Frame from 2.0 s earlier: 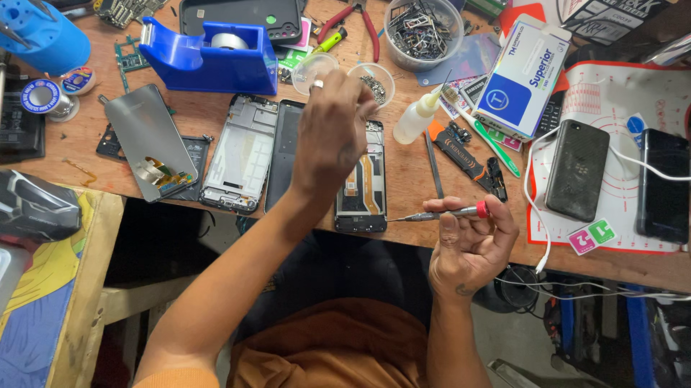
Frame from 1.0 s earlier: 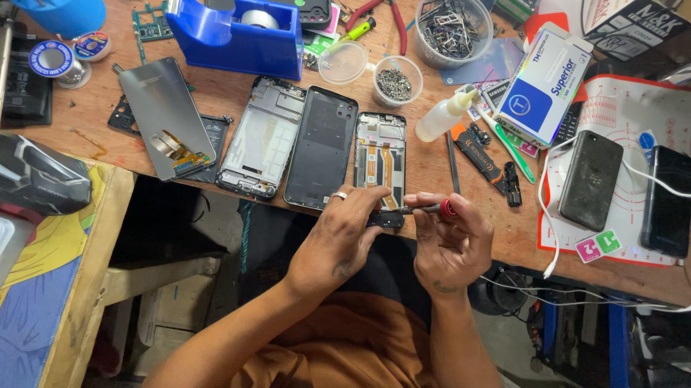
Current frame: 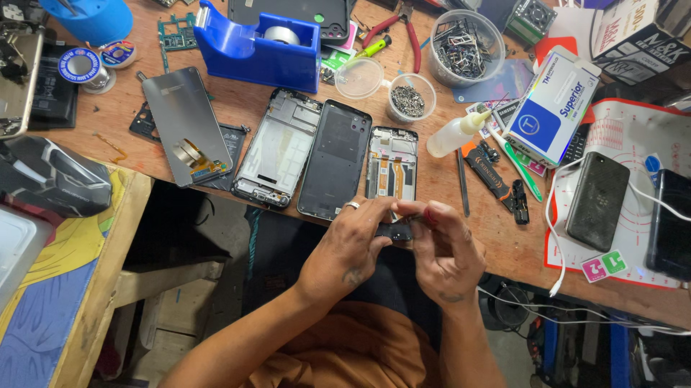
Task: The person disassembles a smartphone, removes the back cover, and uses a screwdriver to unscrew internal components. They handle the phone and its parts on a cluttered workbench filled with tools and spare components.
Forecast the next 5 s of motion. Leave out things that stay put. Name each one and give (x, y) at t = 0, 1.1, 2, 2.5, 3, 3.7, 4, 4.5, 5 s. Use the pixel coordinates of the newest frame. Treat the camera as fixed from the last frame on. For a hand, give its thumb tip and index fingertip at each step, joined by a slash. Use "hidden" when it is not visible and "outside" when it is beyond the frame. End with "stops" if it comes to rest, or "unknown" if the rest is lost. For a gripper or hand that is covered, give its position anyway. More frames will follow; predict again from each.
precision screwdriver with red cap: (417, 219) (419, 223) (424, 225) (427, 217) (439, 220) (447, 223) (453, 223) (468, 229) (466, 233)
left hand: (386, 241)/(400, 204) (390, 242)/(401, 205) (390, 243)/(398, 217) (390, 223)/(387, 222) (390, 224)/(393, 218) (383, 225)/(385, 215) (409, 185)/(405, 177) (421, 84)/(413, 84) (420, 159)/(427, 154)
right hand: (414, 226)/(426, 205) (412, 237)/(436, 211) (420, 227)/(452, 212) (428, 224)/(455, 201) (441, 223)/(475, 205) (449, 227)/(487, 209) (457, 226)/(497, 210) (468, 232)/(511, 217) (465, 239)/(509, 221)

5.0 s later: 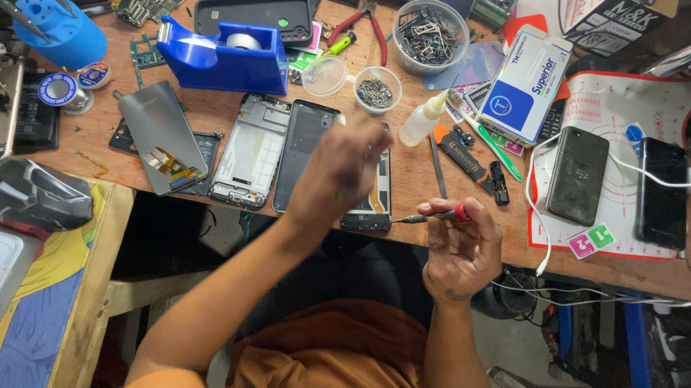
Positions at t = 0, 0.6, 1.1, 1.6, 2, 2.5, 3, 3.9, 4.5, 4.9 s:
precision screwdriver with red cap: (432, 217) (403, 215) (397, 214) (389, 219) (387, 219) (387, 218) (397, 214) (396, 216) (401, 214) (415, 217)
left hand: (380, 149)/(384, 143) (372, 233)/(379, 210) (371, 231)/(376, 211) (369, 230)/(375, 211) (370, 230)/(376, 211) (370, 229)/(377, 210) (372, 232)/(378, 210) (371, 232)/(378, 213) (371, 231)/(377, 211) (378, 233)/(378, 213)
right hand: (432, 223)/(470, 201) (399, 222)/(425, 198) (387, 215)/(417, 198) (389, 222)/(402, 204) (385, 222)/(395, 208) (387, 217)/(394, 200) (400, 223)/(410, 201) (395, 223)/(414, 199) (396, 221)/(421, 202) (412, 222)/(447, 204)

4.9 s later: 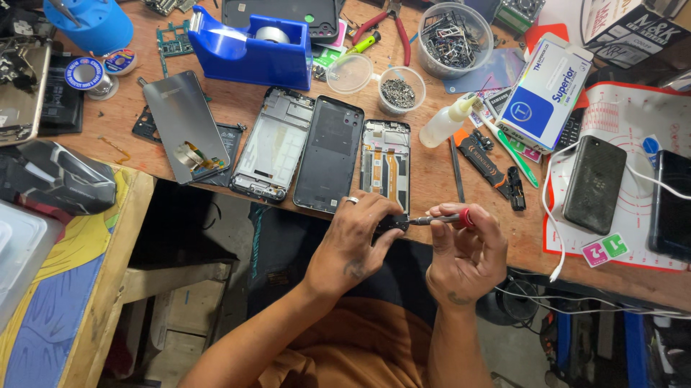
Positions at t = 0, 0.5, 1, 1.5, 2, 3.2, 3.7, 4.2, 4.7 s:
precision screwdriver with red cap: (438, 219) (453, 221) (464, 221) (460, 220) (422, 220) (402, 221) (405, 225) stops
left hand: (398, 234)/(400, 213) (392, 225)/(397, 218) (393, 114)/(393, 112) (401, 117)/(410, 103) (382, 236)/(396, 203) (373, 234)/(387, 214) (380, 234)/(388, 213) stops
right hand: (435, 224)/(473, 207) (453, 226)/(503, 212) (463, 227)/(514, 212) (457, 227)/(506, 211) (416, 229)/(446, 210) (402, 229)/(411, 208) (399, 238)/(416, 219) (390, 239)/(411, 222) (391, 229)/(410, 219)

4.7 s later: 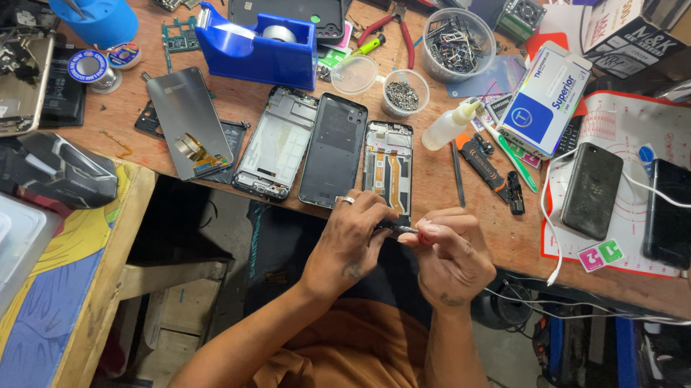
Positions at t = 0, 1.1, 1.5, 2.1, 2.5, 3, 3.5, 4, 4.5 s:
precision screwdriver with red cap: (412, 231) (429, 223) (435, 223) (444, 229) (445, 230) (446, 231) (453, 234) stops
left hand: (386, 233)/(395, 216) (388, 232)/(396, 216) (393, 233)/(396, 220) (393, 231)/(392, 226) (394, 231)/(390, 225) (394, 234)/(391, 231) (389, 229)/(391, 218) (391, 230)/(394, 212) (383, 224)/(387, 213)
right hand: (401, 230)/(422, 221) (422, 227)/(452, 211) (435, 229)/(470, 213) (445, 235)/(481, 219) (446, 234)/(482, 218) (448, 236)/(484, 220) (454, 238)/(493, 222) stops

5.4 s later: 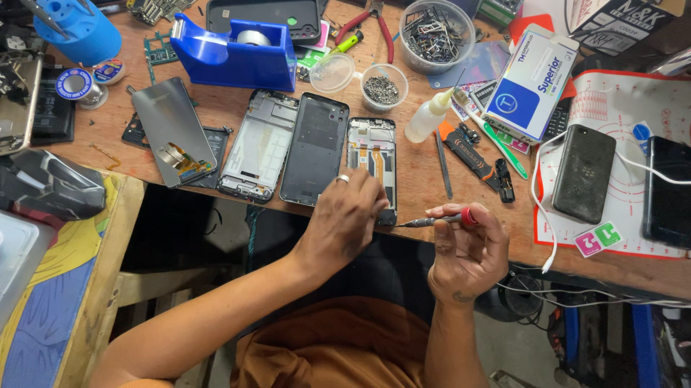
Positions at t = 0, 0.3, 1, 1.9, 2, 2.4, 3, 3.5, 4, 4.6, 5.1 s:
precision screwdriver with red cap: (436, 220) (438, 222) (424, 217) (376, 217) (375, 217) (369, 219) (377, 220) (376, 225) (374, 226) (376, 222) (382, 220)
left hand: (384, 199)/(374, 199) (377, 124)/(369, 127) (363, 189)/(369, 178) (357, 231)/(359, 212) (357, 231)/(359, 212) (357, 230)/(360, 213) (361, 231)/(361, 219) stops
right hand: (439, 225)/(473, 206) (440, 227)/(475, 209) (427, 223)/(462, 202) (379, 223)/(398, 206) (371, 222)/(388, 206) (373, 221)/(381, 204) (387, 224)/(392, 207) (366, 233)/(390, 216) (371, 229)/(384, 217) (370, 239)/(390, 212) (386, 223)/(403, 207)

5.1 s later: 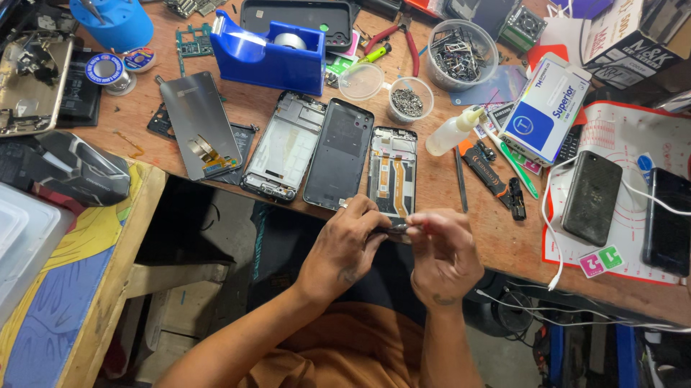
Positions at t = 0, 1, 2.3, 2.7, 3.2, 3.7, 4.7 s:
precision screwdriver with red cap: (410, 226) (433, 226) (450, 225) (463, 225) (465, 223) (402, 207) (389, 203)
left hand: (384, 238)/(386, 224) (387, 234)/(384, 231) (394, 219)/(393, 210) (418, 102)/(417, 90) (410, 124)/(408, 126) (382, 233)/(371, 202) (375, 230)/(366, 201)
right hand: (413, 229)/(434, 215) (431, 231)/(470, 212) (449, 230)/(491, 211) (459, 231)/(501, 214) (460, 229)/(505, 212) (405, 215)/(436, 194) (383, 210)/(405, 187)

